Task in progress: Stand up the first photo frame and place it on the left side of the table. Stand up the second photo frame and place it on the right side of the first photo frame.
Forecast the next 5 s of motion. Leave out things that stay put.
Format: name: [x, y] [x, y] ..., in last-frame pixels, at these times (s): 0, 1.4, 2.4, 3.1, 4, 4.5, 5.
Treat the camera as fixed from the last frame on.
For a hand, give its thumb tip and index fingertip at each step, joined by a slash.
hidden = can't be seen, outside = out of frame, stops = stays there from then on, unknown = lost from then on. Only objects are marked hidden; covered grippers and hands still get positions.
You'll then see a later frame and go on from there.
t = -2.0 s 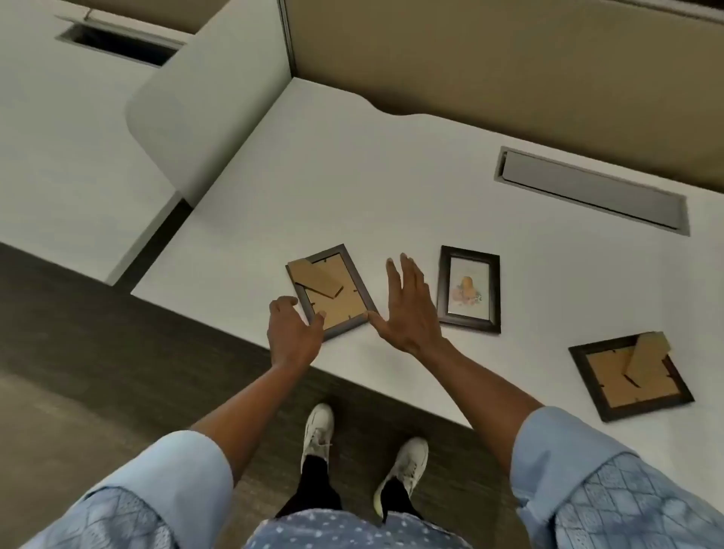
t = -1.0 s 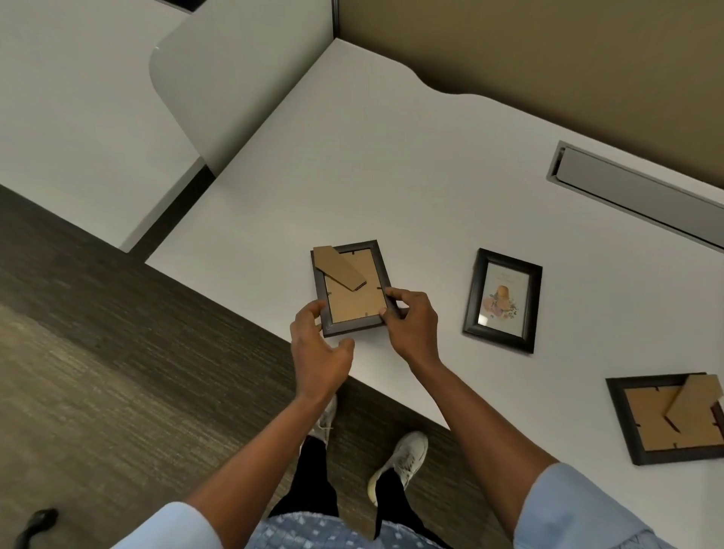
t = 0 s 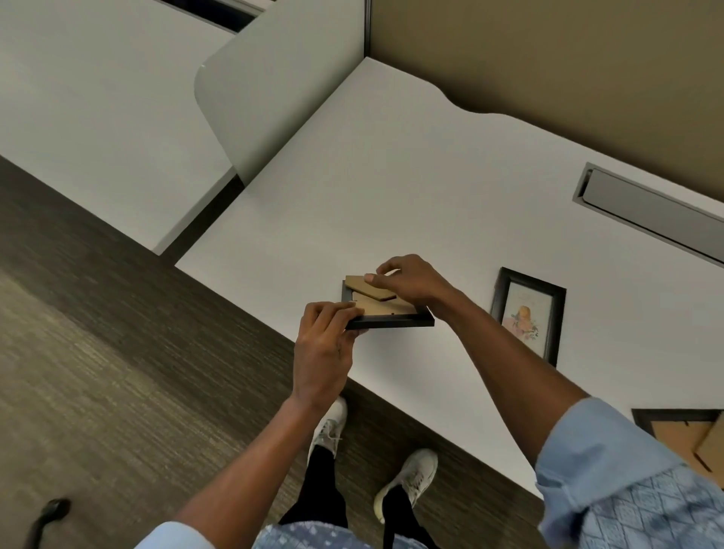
brown photo frame with donut picture: [385, 304] [381, 245] [371, 236] [326, 166] stops
left hand: [359, 329]/[353, 310] [356, 227]/[350, 234] [343, 303]/[297, 261] [346, 305]/[298, 261] [413, 306]/[395, 286] [493, 307]/[481, 302] [511, 310]/[502, 320]
right hand: [363, 275]/[375, 276] [426, 213]/[400, 225] [410, 218]/[388, 225] [359, 138]/[337, 156] [466, 258]/[483, 240] [537, 335]/[571, 322] [549, 336]/[578, 307]

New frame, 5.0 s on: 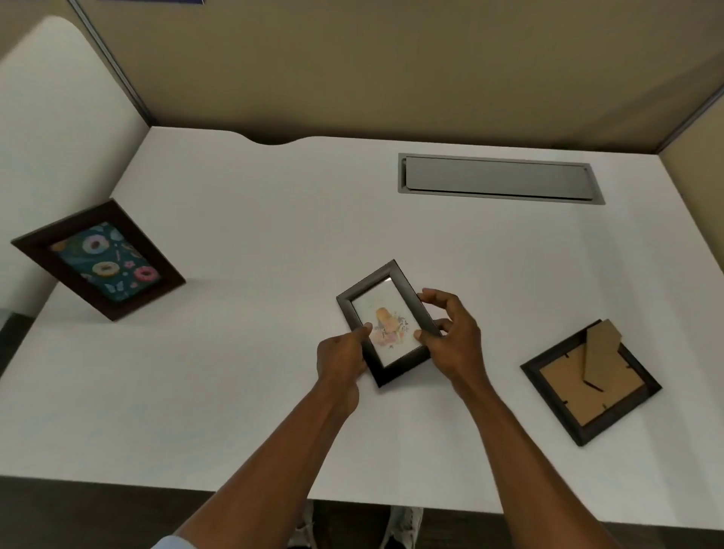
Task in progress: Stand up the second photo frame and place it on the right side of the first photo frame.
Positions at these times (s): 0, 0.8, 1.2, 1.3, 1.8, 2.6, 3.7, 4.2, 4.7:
black photo frame with flower picture: [388, 323] [364, 320] [338, 310] [331, 303] [331, 321] [263, 297] [208, 220] [215, 222] [205, 225]
left hand: [371, 329]/[368, 342] [344, 322]/[339, 319] [318, 324]/[321, 304] [311, 321]/[312, 298] [307, 339]/[308, 314] [241, 329]/[232, 314] [209, 360]/[171, 342] [209, 360]/[171, 342] [209, 361]/[176, 346]
right hand: [415, 337]/[426, 298] [341, 283]/[333, 254] [372, 252]/[386, 254] [380, 272]/[378, 287] [361, 275]/[337, 284] [257, 242]/[244, 263] [202, 170]/[185, 188] [209, 172]/[189, 189] [313, 221]/[306, 224]

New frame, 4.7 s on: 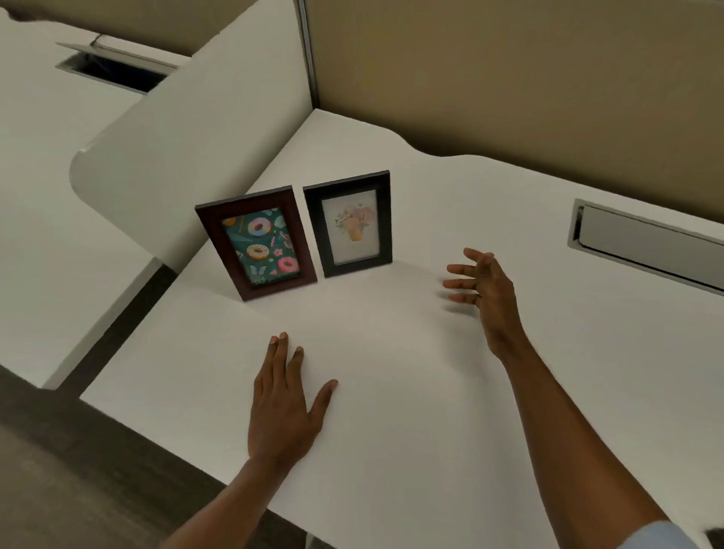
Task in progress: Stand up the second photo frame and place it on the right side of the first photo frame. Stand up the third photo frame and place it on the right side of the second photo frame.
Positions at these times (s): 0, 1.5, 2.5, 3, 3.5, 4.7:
brown photo frame with birthday picture: hidden [693, 513] [506, 399] [488, 387] [478, 372] [456, 252]
left hand: [325, 380]/[293, 348] outside [537, 410]/[553, 401] [506, 382]/[513, 371] [488, 369]/[496, 360] [358, 357]/[321, 337]
right hand: [482, 264]/[465, 261] outside outside/[636, 453] [650, 421]/[578, 414] [596, 400]/[551, 386] [507, 228]/[475, 231]

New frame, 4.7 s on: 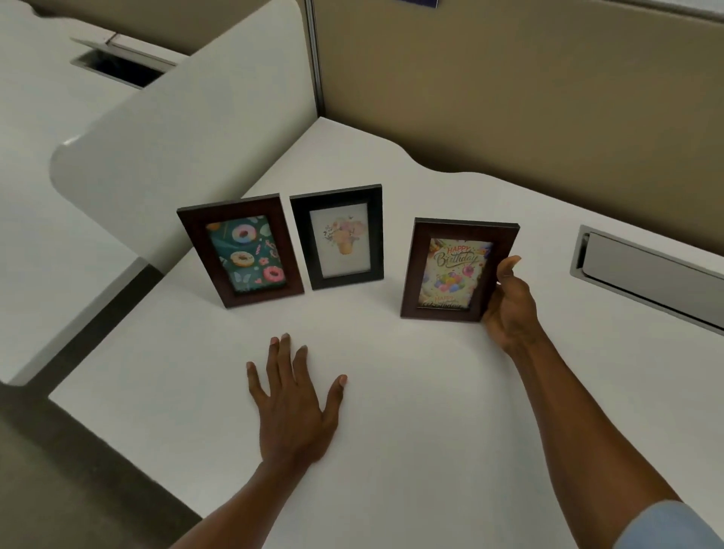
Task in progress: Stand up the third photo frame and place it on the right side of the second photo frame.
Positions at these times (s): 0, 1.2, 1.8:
brown photo frame with birthday picture: [456, 272] [434, 226] [437, 227]
right hand: [505, 253]/[473, 253] [471, 208]/[445, 212] [472, 208]/[447, 212]

